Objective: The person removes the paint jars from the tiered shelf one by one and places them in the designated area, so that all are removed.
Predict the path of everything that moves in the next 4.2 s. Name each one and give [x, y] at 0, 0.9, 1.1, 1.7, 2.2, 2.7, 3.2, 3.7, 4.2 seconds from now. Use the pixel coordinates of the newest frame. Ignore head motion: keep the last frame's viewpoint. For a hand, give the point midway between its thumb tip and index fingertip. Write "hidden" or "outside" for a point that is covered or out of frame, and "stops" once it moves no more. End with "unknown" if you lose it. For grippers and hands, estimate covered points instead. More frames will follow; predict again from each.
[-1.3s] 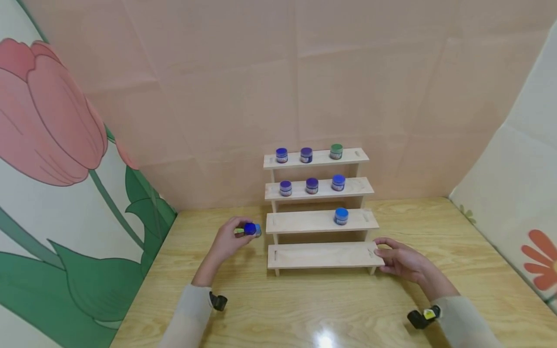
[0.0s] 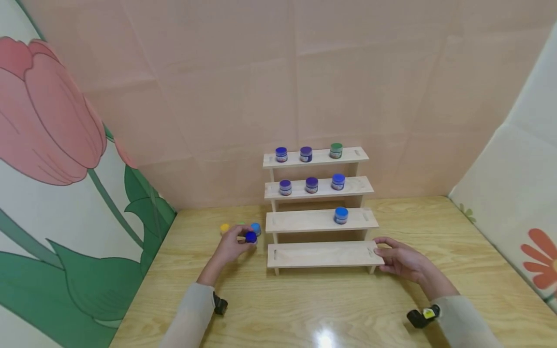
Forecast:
left hand: [263, 238] [265, 241] [265, 242] [266, 243] [265, 245] [265, 241] [267, 224] [280, 218] [295, 217]

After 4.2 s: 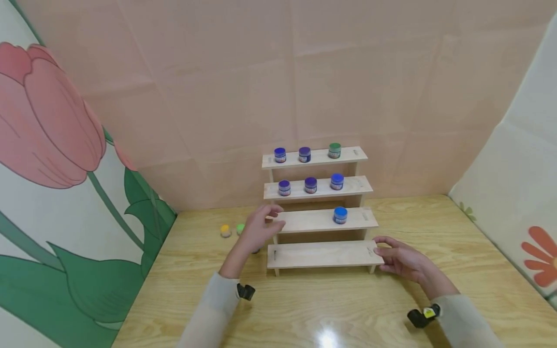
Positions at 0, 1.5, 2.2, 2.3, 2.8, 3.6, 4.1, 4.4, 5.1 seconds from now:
light blue paint jar: [339, 215] [339, 215] [339, 215] [339, 215] [339, 215] [340, 214] [338, 215] [331, 217] [307, 219]
left hand: [294, 217] [329, 212] [341, 213] [343, 213] [351, 213] [356, 214] [354, 215] [347, 218] [322, 219]

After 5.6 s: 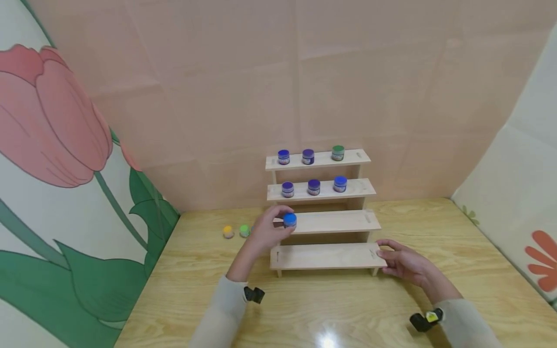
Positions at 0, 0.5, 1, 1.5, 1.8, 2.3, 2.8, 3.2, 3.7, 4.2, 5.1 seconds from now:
light blue paint jar: [290, 221] [272, 223] [259, 228] [249, 233] [246, 236] [242, 240] [238, 243] stops
left hand: [304, 219] [286, 222] [274, 227] [264, 232] [260, 234] [255, 239] [252, 243] [252, 243] [254, 245] [253, 241] [276, 203]

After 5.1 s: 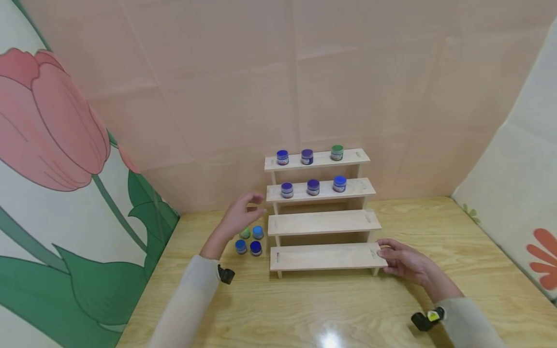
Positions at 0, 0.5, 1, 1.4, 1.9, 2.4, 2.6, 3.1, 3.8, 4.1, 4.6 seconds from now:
purple paint jar: [286, 190] [286, 190] [286, 190] [287, 190] [286, 189] [277, 191] [270, 193] [252, 204] [236, 219] [231, 225] [225, 234]
left hand: [275, 204] [287, 191] [295, 187] [299, 188] [301, 188] [292, 190] [284, 192] [267, 203] [250, 218] [244, 225] [239, 232]

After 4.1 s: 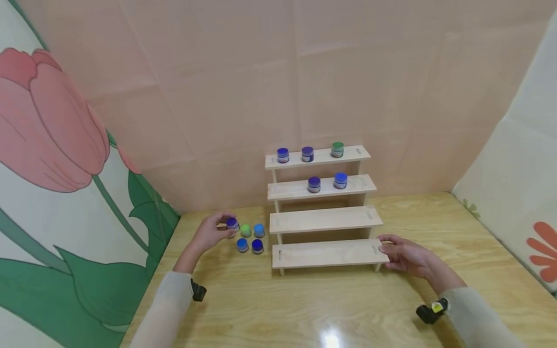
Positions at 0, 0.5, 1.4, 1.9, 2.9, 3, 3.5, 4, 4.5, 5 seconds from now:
purple paint jar: [232, 224] [227, 233] [224, 241] stops
left hand: [245, 223] [240, 231] [237, 241] [237, 243] [239, 232] [241, 228] [259, 211] [280, 198] [297, 188] [314, 182]

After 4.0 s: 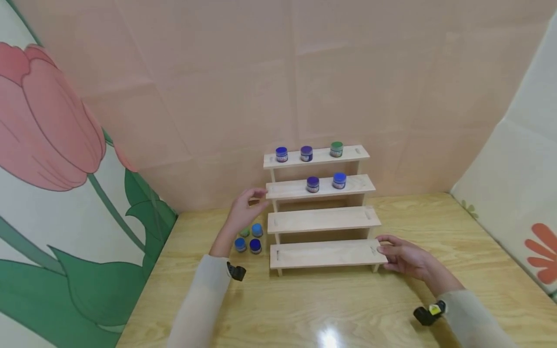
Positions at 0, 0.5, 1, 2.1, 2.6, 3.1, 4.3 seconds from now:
purple paint jar: [312, 185] [312, 185] [312, 185] [313, 184] [310, 184] [295, 188] [256, 216]
left hand: [279, 198] [295, 188] [313, 182] [327, 181] [325, 182] [310, 186] [271, 215]

